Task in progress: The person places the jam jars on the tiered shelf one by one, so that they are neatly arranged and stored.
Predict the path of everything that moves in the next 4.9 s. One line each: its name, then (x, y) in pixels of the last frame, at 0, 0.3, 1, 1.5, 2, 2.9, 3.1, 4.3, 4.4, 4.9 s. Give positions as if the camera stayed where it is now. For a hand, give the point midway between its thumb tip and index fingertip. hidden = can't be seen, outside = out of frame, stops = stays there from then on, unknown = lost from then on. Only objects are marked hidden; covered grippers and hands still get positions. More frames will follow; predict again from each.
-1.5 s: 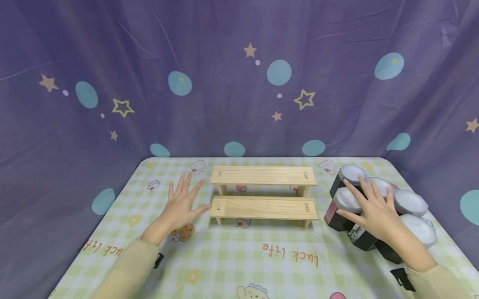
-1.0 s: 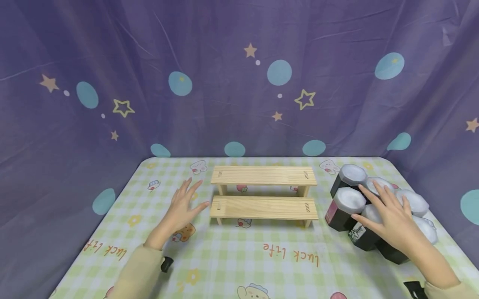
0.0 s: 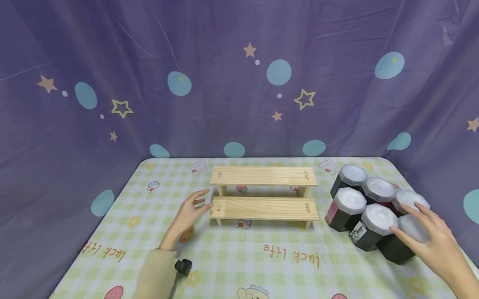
dark jam jar with mauve label: (406, 239) (406, 239) (406, 239) (406, 239) (406, 240) (409, 237) (413, 235) (434, 215) (435, 211) (410, 193)
right hand: (392, 215) (400, 221) (405, 229) (401, 229) (400, 230) (406, 224) (411, 221) (425, 199) (425, 194) (405, 179)

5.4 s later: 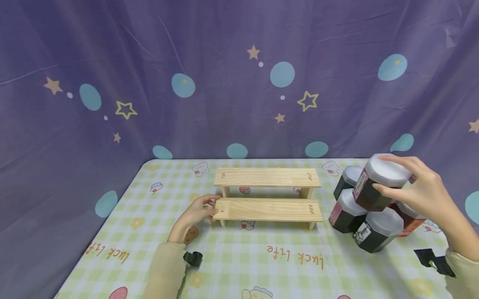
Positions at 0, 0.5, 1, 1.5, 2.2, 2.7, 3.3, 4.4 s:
dark jam jar with mauve label: (380, 183) (347, 175) (317, 171) (292, 165) (262, 162) (249, 161) (240, 162) (240, 161)
right hand: (372, 172) (340, 165) (308, 161) (283, 155) (252, 152) (238, 150) (228, 152) (234, 154)

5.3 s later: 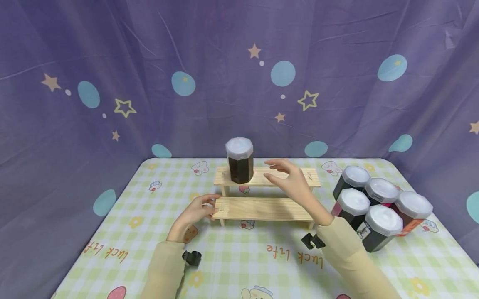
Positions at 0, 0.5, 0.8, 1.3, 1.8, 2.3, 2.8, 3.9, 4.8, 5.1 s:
right hand: (259, 168) (277, 180) (290, 188) (313, 195) (330, 201) (348, 208) (362, 213) (373, 219) stops

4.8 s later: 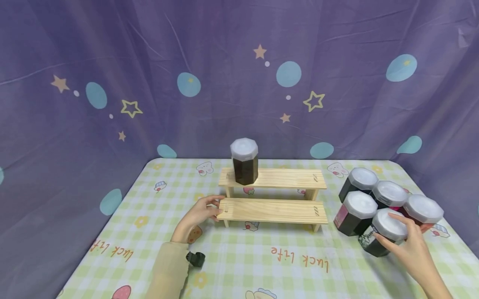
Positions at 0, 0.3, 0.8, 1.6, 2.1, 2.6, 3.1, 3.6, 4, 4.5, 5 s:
dark jam jar with white and green label: (383, 233) (383, 232) (383, 233) (385, 233) (394, 229) (404, 220) (391, 207) (364, 195) (344, 187) (327, 181) (310, 175)
right hand: (378, 224) (378, 224) (378, 225) (381, 223) (391, 216) (404, 206) (390, 192) (360, 183) (339, 176) (320, 170) (303, 164)

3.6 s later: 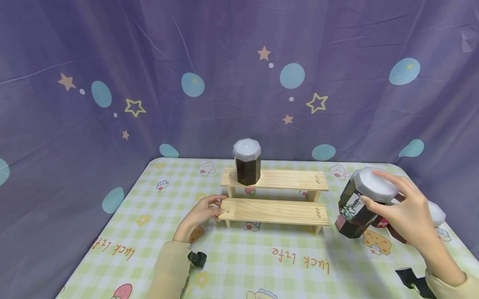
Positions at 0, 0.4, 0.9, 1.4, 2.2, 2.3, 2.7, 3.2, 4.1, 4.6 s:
dark jam jar with white and green label: (367, 197) (347, 189) (329, 182) (313, 176) (298, 169) (296, 169) (289, 166) (283, 164) (278, 162) (279, 162)
right hand: (363, 184) (342, 177) (323, 171) (306, 165) (289, 159) (287, 158) (280, 156) (273, 153) (268, 153) (269, 153)

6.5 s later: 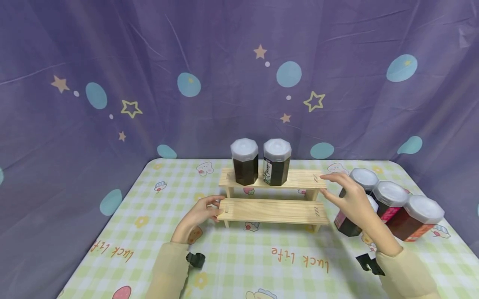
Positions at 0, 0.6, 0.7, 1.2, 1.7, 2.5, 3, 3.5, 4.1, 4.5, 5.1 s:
right hand: (316, 184) (334, 194) (337, 196) (350, 203) (354, 206) stops

